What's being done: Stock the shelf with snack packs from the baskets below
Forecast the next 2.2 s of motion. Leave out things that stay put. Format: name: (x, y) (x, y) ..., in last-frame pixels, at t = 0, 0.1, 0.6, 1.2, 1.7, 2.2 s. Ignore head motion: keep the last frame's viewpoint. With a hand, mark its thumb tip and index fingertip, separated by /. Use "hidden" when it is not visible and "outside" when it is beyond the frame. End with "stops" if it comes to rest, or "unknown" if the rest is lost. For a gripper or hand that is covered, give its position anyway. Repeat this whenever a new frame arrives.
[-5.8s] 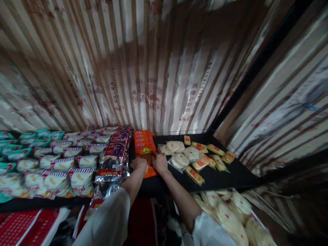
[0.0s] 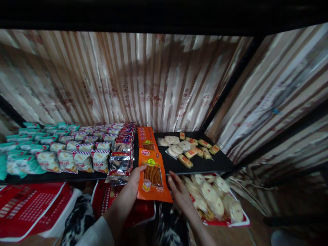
orange snack pack: hidden (157, 175) (153, 157) (152, 153) stops
right hand: (169, 178)/(168, 172) (167, 172)/(166, 167) (159, 155)/(158, 150) (157, 150)/(157, 145) (157, 151)/(156, 147) (157, 151)/(156, 149)

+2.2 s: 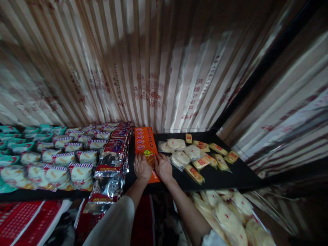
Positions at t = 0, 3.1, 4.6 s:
orange snack pack: (149, 161) (146, 154) (146, 154)
right hand: (157, 159)/(155, 155) outside (171, 202)/(165, 202)

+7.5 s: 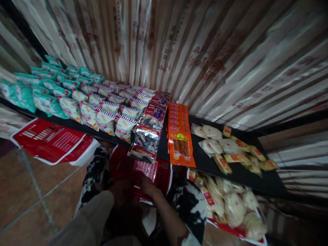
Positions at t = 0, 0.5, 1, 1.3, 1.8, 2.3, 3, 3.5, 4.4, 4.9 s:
orange snack pack: hidden hidden hidden (162, 218) (186, 211) (192, 163) (183, 156) (183, 155) (184, 154) (181, 154)
right hand: (138, 183)/(135, 183) (133, 190)/(131, 188) (144, 205)/(139, 205) (170, 220)/(161, 206) (202, 212)/(193, 196) (200, 164)/(197, 161) (192, 158)/(193, 150) (193, 157)/(191, 151) (198, 139)/(193, 135) (193, 129)/(190, 125)

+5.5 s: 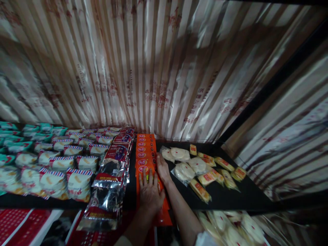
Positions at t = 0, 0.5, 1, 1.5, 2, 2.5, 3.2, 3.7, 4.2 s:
orange snack pack: (152, 192) (146, 192) (145, 192) (143, 190) (142, 192) (141, 192) (142, 191) (141, 191) hidden
left hand: (165, 189)/(157, 173) (156, 188)/(151, 172) (156, 188)/(151, 172) (152, 185)/(149, 171) (150, 186)/(150, 170) (150, 188)/(149, 169) (151, 188)/(150, 171) (150, 181)/(147, 174) unknown
right hand: (159, 155)/(156, 153) (154, 156)/(153, 154) (153, 150)/(153, 149) (151, 149)/(151, 148) (133, 156)/(132, 150) (132, 153)/(131, 149) (132, 151)/(133, 147) (133, 150)/(134, 145) (133, 149)/(135, 145)

